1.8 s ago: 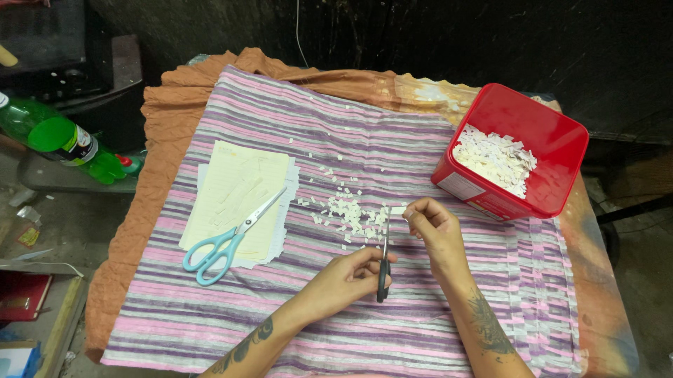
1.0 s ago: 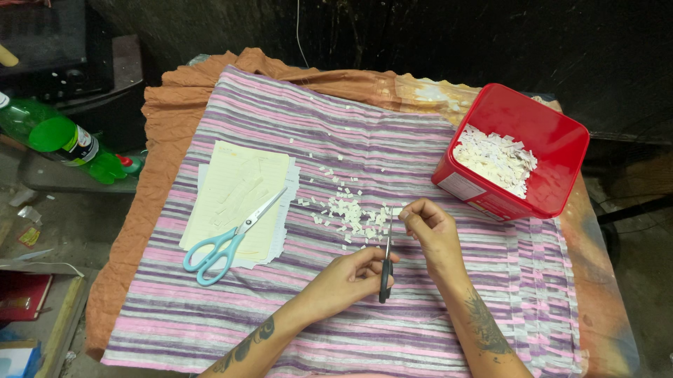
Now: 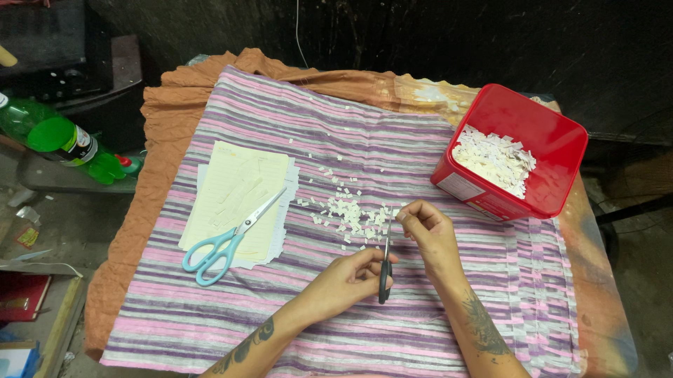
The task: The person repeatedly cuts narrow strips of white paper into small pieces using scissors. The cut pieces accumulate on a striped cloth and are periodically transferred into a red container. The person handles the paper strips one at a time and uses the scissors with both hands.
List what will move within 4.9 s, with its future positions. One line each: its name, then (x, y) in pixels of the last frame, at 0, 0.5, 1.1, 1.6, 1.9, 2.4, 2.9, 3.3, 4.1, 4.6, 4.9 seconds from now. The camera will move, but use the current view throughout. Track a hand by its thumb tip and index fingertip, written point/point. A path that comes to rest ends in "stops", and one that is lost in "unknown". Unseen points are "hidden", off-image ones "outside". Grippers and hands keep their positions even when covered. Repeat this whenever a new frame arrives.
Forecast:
black-handled scissors: (386, 259) (384, 260) (306, 273) (301, 292) (301, 292) (301, 292) (301, 292) (301, 292) (301, 292) (301, 292) (305, 273)
long white paper strip: hidden hidden hidden hidden hidden hidden (220, 211) (220, 205) (406, 221) (415, 221) (415, 223)
left hand: (389, 282)/(398, 263) (386, 283)/(395, 265) (301, 294)/(299, 275) (200, 224)/(201, 208) (205, 228)/(196, 225) (208, 227)/(198, 218) (209, 220)/(204, 221) (212, 221)/(213, 216) (384, 218)/(379, 226) (337, 234)/(332, 229) (302, 290)/(298, 272)
right hand: (401, 215)/(399, 219) (399, 217)/(397, 221) (388, 226)/(388, 221) (295, 238)/(292, 224) (233, 251)/(223, 227) (232, 250)/(222, 225) (244, 246)/(234, 223) (240, 234)/(236, 216) (408, 224)/(405, 223) stops

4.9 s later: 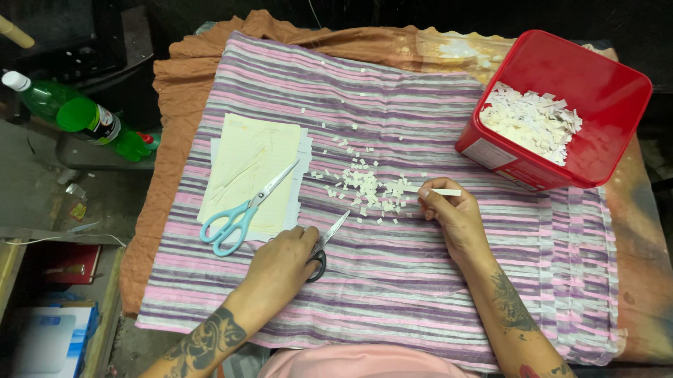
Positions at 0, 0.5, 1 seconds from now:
black-handled scissors: (320, 246) (358, 214) (393, 215)
long white paper strip: (432, 191) (442, 167) (439, 160)
left hand: (314, 263)/(310, 245) (354, 235)/(355, 211) (401, 236)/(406, 210)
right hand: (424, 191)/(422, 191) (445, 169)/(442, 172) (440, 154)/(438, 159)

